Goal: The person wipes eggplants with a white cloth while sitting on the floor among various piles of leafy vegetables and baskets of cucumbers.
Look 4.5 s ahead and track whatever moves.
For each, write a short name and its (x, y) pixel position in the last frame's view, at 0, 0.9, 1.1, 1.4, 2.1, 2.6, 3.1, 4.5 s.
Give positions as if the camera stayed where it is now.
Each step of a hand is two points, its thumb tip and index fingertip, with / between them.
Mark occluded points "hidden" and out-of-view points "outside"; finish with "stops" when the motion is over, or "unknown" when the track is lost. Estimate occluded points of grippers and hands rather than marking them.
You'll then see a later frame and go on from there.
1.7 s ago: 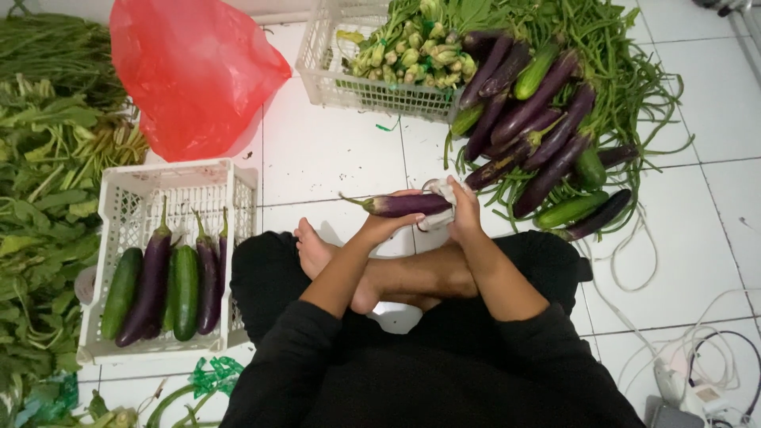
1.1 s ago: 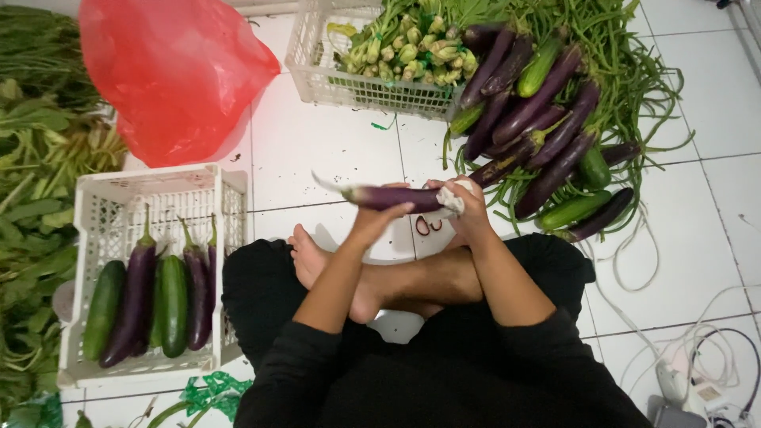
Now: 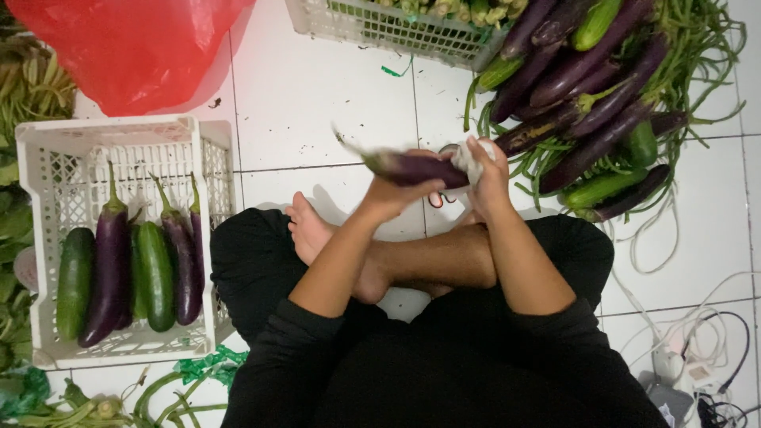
purple eggplant with pale neck: (416, 170) (425, 154) (442, 173) (417, 151) (431, 150) (414, 136) (423, 152) (415, 219)
white cloth: (472, 160) (468, 146) (485, 145) (429, 173) (433, 166) (411, 186) (439, 159) (442, 194)
left hand: (447, 188)/(436, 163) (421, 153)/(426, 143) (434, 165)/(446, 169) (404, 146)/(412, 145) (412, 144)/(428, 148) (396, 135)/(409, 129) (432, 157)/(428, 145) (415, 230)/(416, 201)
right hand: (468, 138)/(468, 152) (485, 153)/(474, 126) (472, 161)/(486, 129) (433, 190)/(437, 163) (435, 178)/(439, 162) (409, 199)/(408, 176) (434, 182)/(434, 163) (444, 193)/(452, 177)

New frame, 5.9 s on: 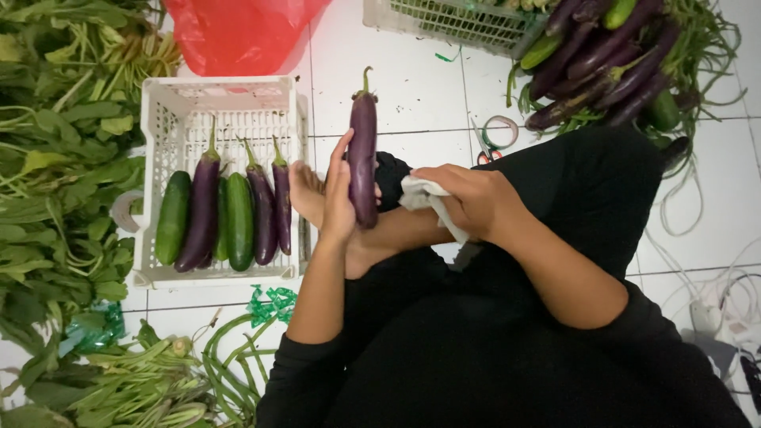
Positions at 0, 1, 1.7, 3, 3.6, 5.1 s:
purple eggplant with pale neck: (363, 157) (415, 22) (399, 37) (448, 40) (459, 50) (438, 42)
white cloth: (428, 200) outside (422, 68) (506, 24) (506, 46) (484, 42)
left hand: (342, 160)/(345, 132) (427, 23)/(408, 9) (388, 32)/(394, 39) (489, 54)/(478, 25) (490, 60)/(483, 34) (477, 46)/(470, 31)
right hand: (439, 185)/(416, 175) outside (422, 77)/(430, 73) (508, 5)/(517, 9) (499, 31)/(495, 34) (482, 19)/(473, 28)

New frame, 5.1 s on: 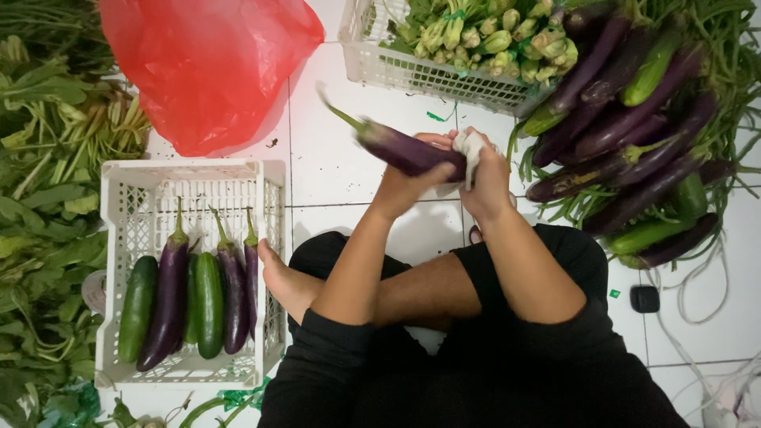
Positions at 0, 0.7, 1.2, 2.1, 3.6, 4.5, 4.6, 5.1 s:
purple eggplant with pale neck: (413, 155) (423, 139) (394, 117) (433, 140) (177, 298) (303, 320) stops
white cloth: (468, 152) (468, 155) (419, 157) (459, 147) (389, 212) (638, 272) (682, 272) (661, 282)
left hand: (457, 166)/(451, 140) (455, 157)/(446, 131) (413, 130)/(406, 108) (426, 139)/(442, 129) (189, 304)/(162, 293) (441, 252)/(441, 227) (495, 239)/(500, 215) (474, 212)/(474, 208)
right hand: (466, 126)/(455, 136) (460, 128)/(455, 136) (407, 170)/(420, 119) (449, 139)/(458, 121) (387, 214)/(383, 212) (660, 221)/(642, 238) (716, 234)/(721, 241) (686, 253)/(701, 270)

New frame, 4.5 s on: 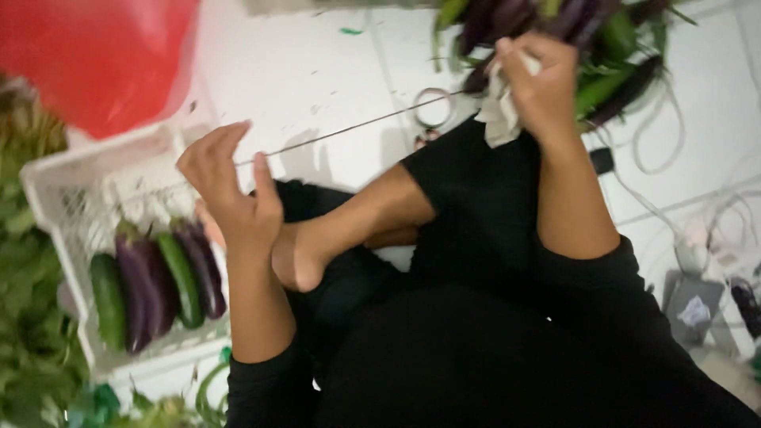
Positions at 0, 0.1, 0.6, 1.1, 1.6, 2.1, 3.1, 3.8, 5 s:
dark purple eggplant: (628, 90) (628, 90) (628, 90) (628, 31) outside (171, 53) (220, 85) (195, 8) (115, 18)
white cloth: (501, 107) (549, 92) (556, 117) (539, 121) (482, 95) (340, 60) (323, 84) outside (309, 14)
left hand: (256, 154)/(248, 128) (315, 120)/(311, 92) (343, 116)/(345, 113) (341, 114)/(341, 110) (316, 93)/(332, 72) (247, 65)/(236, 60) (308, 114)/(301, 106) (300, 66)/(293, 42) (304, 95)/(296, 65)
right hand: (499, 42)/(493, 69) (565, 38)/(570, 42) (568, 78)/(587, 89) (568, 82)/(568, 88) (449, 82)/(449, 34) outside (294, 18)/(295, 23) outside outside/(290, 7)

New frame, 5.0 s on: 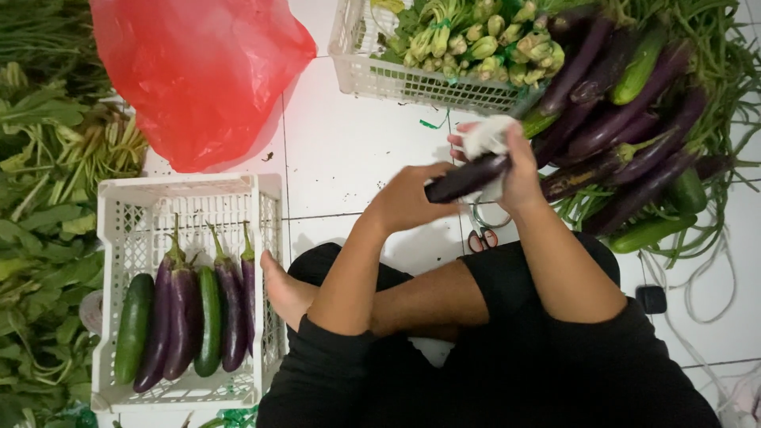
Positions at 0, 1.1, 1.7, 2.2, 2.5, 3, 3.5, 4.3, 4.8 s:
dark purple eggplant: (458, 184) (445, 158) (452, 170) (454, 180) (454, 184) (443, 179) (438, 177) (449, 182) (446, 183)
white cloth: (489, 143) (510, 115) (470, 119) (484, 156) (469, 155) (465, 154) (461, 150) (506, 155) (488, 155)
left hand: (465, 207)/(461, 177) (464, 179)/(453, 170) (460, 189)/(455, 157) (458, 194)/(460, 158) (456, 198)/(449, 186) (446, 195)/(438, 184) (445, 195)/(438, 176) (460, 202)/(462, 180) (461, 201)/(457, 180)
right hand: (520, 122)/(473, 130) (513, 136)/(525, 97) (481, 130)/(477, 105) (493, 129)/(493, 145) (467, 132)/(479, 146) (465, 137)/(459, 137) (464, 134)/(457, 133) (509, 148)/(496, 144) (484, 145)/(473, 140)

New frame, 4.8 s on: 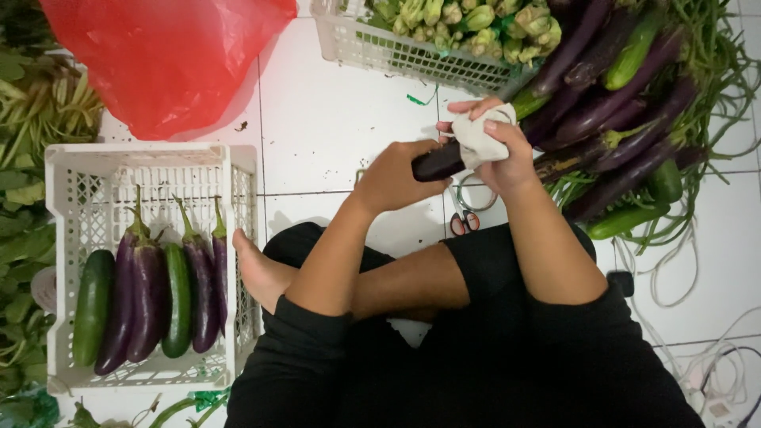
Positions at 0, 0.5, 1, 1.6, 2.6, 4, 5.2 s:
dark purple eggplant: (435, 163) (426, 151) (432, 158) (431, 151) (413, 146) (367, 103) (419, 122)
white cloth: (482, 134) (467, 118) (459, 119) (451, 115) (419, 108) (443, 140) (415, 160)
left hand: (450, 182)/(446, 160) (436, 169)/(434, 160) (446, 174)/(439, 163) (449, 166)/(430, 139) (387, 121)/(426, 118) (356, 91)/(364, 84) (407, 122)/(421, 109)
right hand: (478, 123)/(466, 117) (479, 110)/(468, 93) (475, 108)/(463, 88) (464, 113)/(460, 87) (432, 144)/(427, 106) (494, 112)/(472, 116) (416, 161)/(416, 163)

